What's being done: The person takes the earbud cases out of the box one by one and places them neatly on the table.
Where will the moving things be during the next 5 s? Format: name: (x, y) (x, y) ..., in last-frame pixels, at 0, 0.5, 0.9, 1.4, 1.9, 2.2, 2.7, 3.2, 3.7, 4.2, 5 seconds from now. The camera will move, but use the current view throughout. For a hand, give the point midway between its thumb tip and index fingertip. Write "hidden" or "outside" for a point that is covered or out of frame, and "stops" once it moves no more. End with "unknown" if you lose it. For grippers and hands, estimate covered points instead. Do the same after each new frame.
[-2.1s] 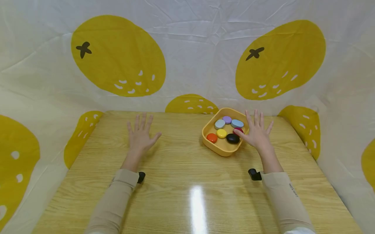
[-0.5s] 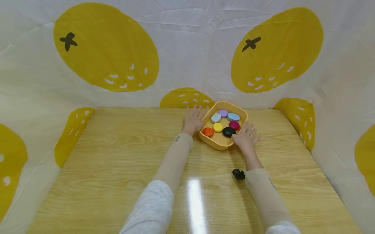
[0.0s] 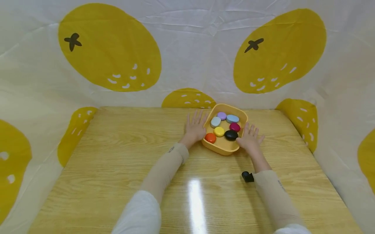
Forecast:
orange plastic box: (226, 129) (226, 139) (227, 148) (228, 151) (228, 151) (228, 151) (232, 158) (235, 160) stops
round yellow earbud case: (219, 131) (219, 131) (219, 131) (219, 131) (219, 131) (219, 131) (219, 131) (219, 131) (219, 131) (225, 146) (231, 161)
left hand: (206, 120) (205, 137) (207, 150) (208, 154) (207, 145) (207, 146) unknown
right hand: (244, 131) (243, 136) (243, 142) unknown

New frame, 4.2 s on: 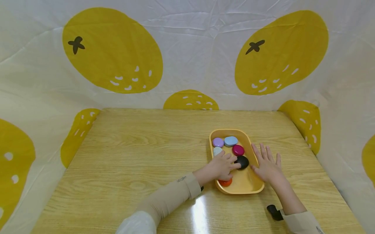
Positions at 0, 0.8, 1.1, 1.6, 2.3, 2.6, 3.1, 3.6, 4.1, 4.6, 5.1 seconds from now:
round yellow earbud case: (226, 159) (231, 162) (232, 162) (231, 150) (197, 133) (197, 141) (196, 141) (194, 140) stops
left hand: (238, 173) (234, 174) (236, 171) (234, 161) (202, 139) (199, 143) (199, 143) (217, 142) (233, 176) (233, 187) (232, 189)

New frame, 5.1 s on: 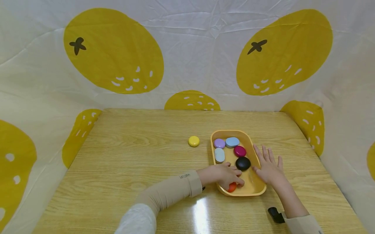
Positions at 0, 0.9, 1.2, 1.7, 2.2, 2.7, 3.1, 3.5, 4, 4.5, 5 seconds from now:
round orange-red earbud case: (231, 187) (231, 170) (206, 144) (181, 140) stops
pale gray-blue oblong earbud case: (220, 155) (220, 155) (220, 155) (220, 155) (220, 155) (220, 155) (220, 155) (220, 155) (222, 158) (223, 158) (220, 144)
left hand: (233, 191) (236, 173) (211, 147) (184, 141) (182, 141) (197, 136) (221, 146) (229, 157) (227, 159) (229, 159) (224, 145)

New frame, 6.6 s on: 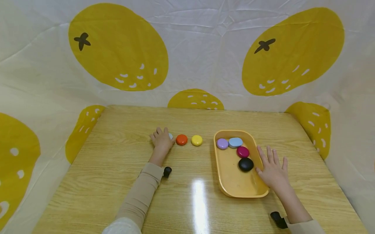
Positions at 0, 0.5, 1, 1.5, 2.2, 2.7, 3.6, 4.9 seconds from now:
black oval earbud case: (246, 164) (246, 164) (246, 164) (246, 164) (247, 166) (244, 166) (199, 140) (151, 138)
left hand: (169, 134) (182, 130) (228, 150) (246, 164) (251, 170) (249, 171) (204, 145) (152, 140)

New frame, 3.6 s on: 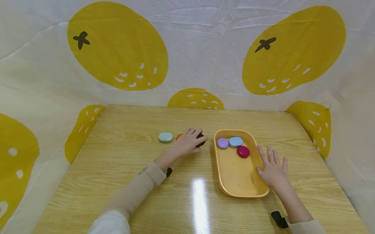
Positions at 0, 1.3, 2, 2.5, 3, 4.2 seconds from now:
black oval earbud case: (199, 140) (151, 138) stops
left hand: (204, 144) (152, 140) (164, 136) (209, 134) (232, 144) (230, 146)

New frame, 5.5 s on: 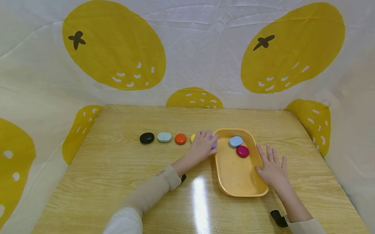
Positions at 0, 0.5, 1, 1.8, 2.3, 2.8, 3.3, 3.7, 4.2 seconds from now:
round lavender earbud case: (213, 143) (203, 152) (200, 155) (198, 154) stops
round magenta earbud case: (243, 151) (243, 151) (243, 151) (243, 151) (243, 151) (243, 151) (245, 152) (244, 154) (243, 159)
left hand: (217, 144) (206, 154) (203, 155) (222, 144) (239, 150) (246, 155) (249, 159) (249, 160) (247, 162)

